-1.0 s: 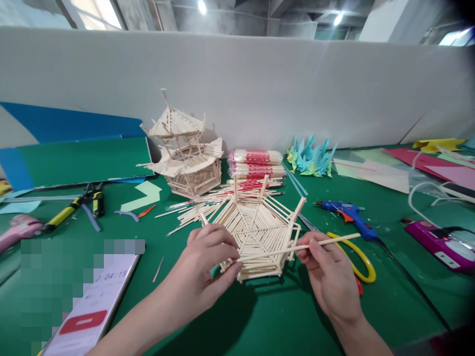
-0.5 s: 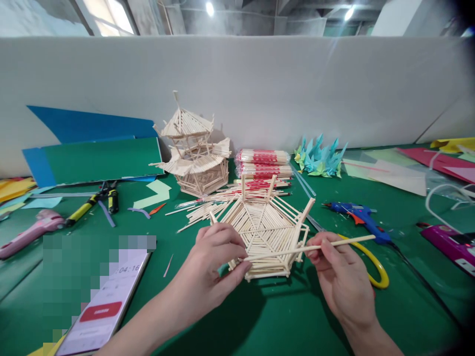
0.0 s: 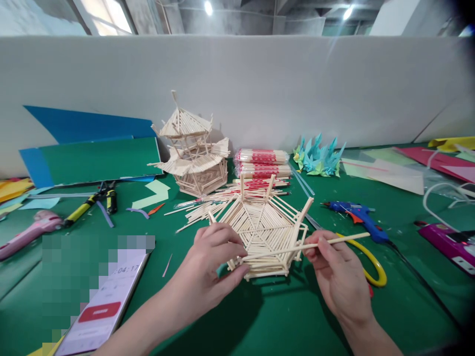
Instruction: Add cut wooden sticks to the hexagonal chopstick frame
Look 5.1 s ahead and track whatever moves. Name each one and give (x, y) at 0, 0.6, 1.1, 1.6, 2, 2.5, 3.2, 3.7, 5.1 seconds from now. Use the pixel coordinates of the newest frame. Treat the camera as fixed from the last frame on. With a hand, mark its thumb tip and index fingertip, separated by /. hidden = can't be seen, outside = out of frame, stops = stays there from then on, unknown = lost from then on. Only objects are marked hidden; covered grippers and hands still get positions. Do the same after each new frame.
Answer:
wooden chopstick: (304, 247) (306, 257) (306, 259) (300, 255) (299, 252) (298, 251) (297, 253) (300, 254) (300, 259)
left hand: (246, 264)/(249, 265) (229, 265)/(232, 243) (237, 267)/(247, 259) unknown
right hand: (319, 238)/(312, 243) (318, 249)/(310, 253) (317, 252)/(311, 255) (314, 247)/(306, 250) (307, 249)/(300, 244) (302, 249)/(295, 243) (302, 254)/(299, 245) (308, 251)/(299, 247) (309, 255)/(303, 253)

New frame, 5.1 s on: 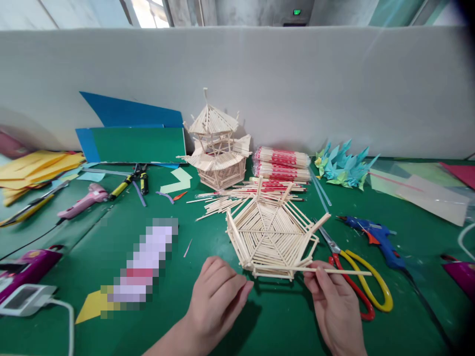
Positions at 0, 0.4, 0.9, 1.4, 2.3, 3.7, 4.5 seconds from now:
wooden chopstick: (308, 269) (313, 269) (312, 270) (312, 269) (308, 264) (296, 264) (295, 263)
left hand: (244, 281)/(251, 287) (268, 295)/(281, 296) (279, 266)/(283, 263) (281, 262)/(287, 270) (279, 261)/(285, 263) (279, 259)/(285, 264) (299, 266)/(296, 264)
right hand: (317, 268)/(311, 264) (323, 270)/(317, 267) (316, 268)/(311, 267) (318, 267)/(311, 264) (307, 269)/(310, 278) (312, 265)/(303, 263) (312, 265)/(301, 260)

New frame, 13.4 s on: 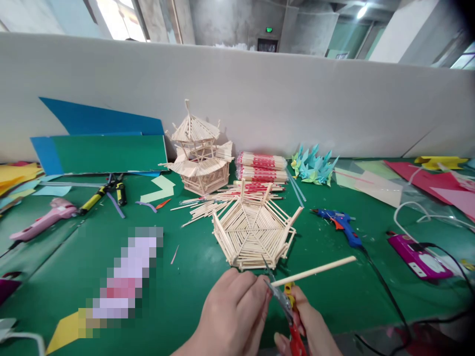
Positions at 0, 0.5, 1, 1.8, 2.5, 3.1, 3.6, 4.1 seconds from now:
wooden chopstick: (284, 281) (279, 275) (282, 277) (284, 278) (282, 278) (278, 284) (279, 281) (278, 242)
scissors with red and yellow handles: (289, 312) (288, 306) (288, 308) (288, 302) (289, 307) (287, 316) (288, 308) (302, 298)
left hand: (263, 296)/(272, 299) (258, 288)/(268, 292) (263, 291)/(270, 301) (267, 286)/(274, 297) (264, 283)/(275, 303) (268, 295)/(271, 314) (263, 291)/(272, 312) (263, 255)/(270, 273)
right hand: (291, 289)/(277, 306) (284, 285)/(276, 300) (283, 292)/(277, 308) (288, 278)/(286, 311) (283, 291)/(279, 302) (282, 290)/(274, 309) (273, 309)/(274, 303) (293, 287)/(290, 291)

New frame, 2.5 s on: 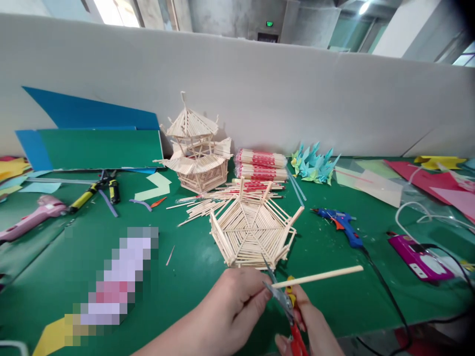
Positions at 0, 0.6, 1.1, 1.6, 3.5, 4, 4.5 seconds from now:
wooden chopstick: (284, 284) (280, 291) (281, 287) (281, 246) hidden (257, 329) (258, 289)
scissors with red and yellow handles: (290, 311) (287, 319) (288, 311) (302, 300) (329, 264) stops
left hand: (265, 290)/(277, 311) (269, 302)/(273, 323) (263, 297)/(273, 321) (265, 261)/(272, 280) unknown
right hand: (284, 295)/(279, 306) (282, 293)/(274, 313) (273, 312)/(274, 306) (293, 290)/(290, 294) unknown

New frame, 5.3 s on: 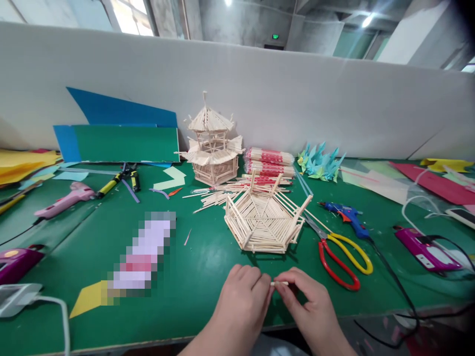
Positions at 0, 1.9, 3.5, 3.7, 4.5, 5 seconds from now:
wooden chopstick: (273, 284) (247, 243) hidden (266, 243) (257, 246) (283, 198)
scissors with red and yellow handles: (339, 251) (339, 251) (328, 241) (325, 237) (316, 230) (316, 230)
left hand: (269, 284)/(272, 293) (246, 246)/(253, 240) unknown
right hand: (280, 285)/(275, 291) (288, 219)/(285, 220) (332, 235)/(332, 234) (331, 233)/(330, 230) (272, 248)/(264, 252) (281, 207)/(278, 205)

